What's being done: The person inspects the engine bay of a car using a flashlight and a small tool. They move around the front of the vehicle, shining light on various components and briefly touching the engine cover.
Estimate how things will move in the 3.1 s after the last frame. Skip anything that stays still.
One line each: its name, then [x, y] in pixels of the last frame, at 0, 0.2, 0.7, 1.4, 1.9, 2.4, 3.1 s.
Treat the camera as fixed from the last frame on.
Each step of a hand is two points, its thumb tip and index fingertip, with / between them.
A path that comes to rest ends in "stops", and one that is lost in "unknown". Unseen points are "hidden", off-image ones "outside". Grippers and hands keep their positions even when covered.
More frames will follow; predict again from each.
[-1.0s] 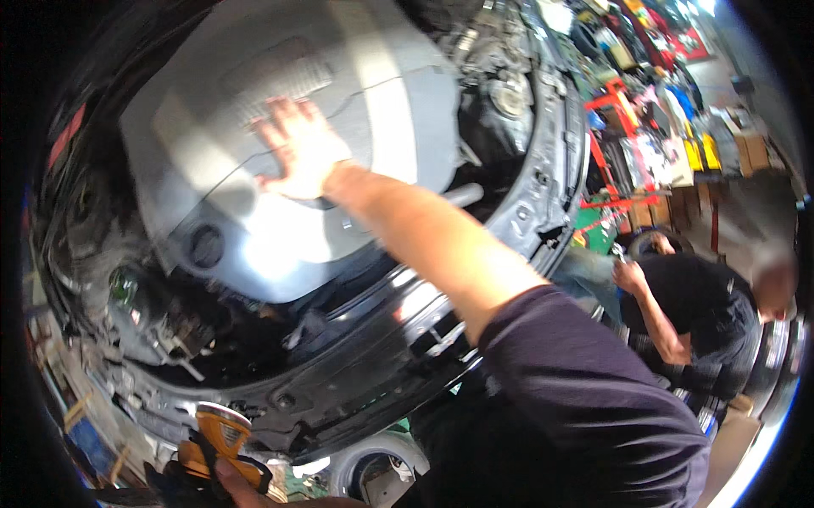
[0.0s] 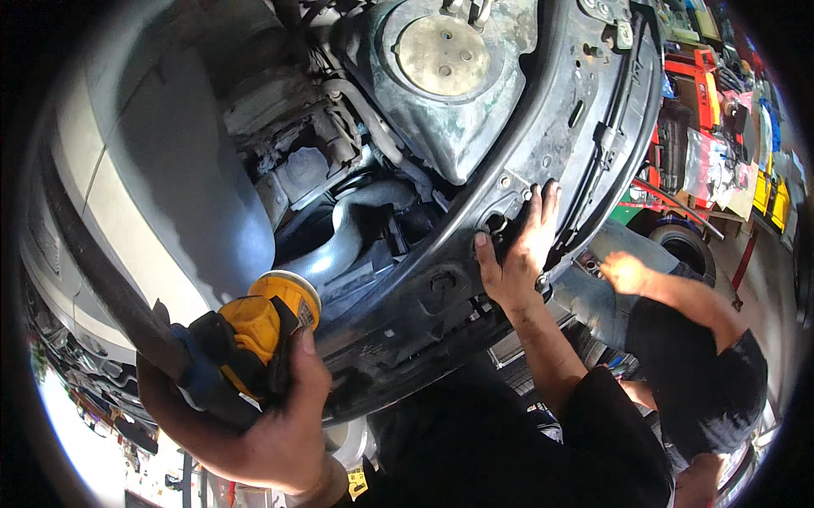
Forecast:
yellow flashlight with metal pry bar: [252, 337] [254, 292] [239, 233] [243, 218] [253, 223] [256, 247] [226, 322]
left hand: [291, 334]/[143, 338] [297, 293]/[138, 287] [291, 243]/[126, 214] [292, 241]/[126, 207] [285, 244]/[121, 217] [278, 282]/[139, 219] [263, 339]/[153, 288]
right hand: [479, 234]/[539, 189] [480, 237]/[540, 192] [483, 247]/[545, 200] [486, 249]/[546, 202] unknown

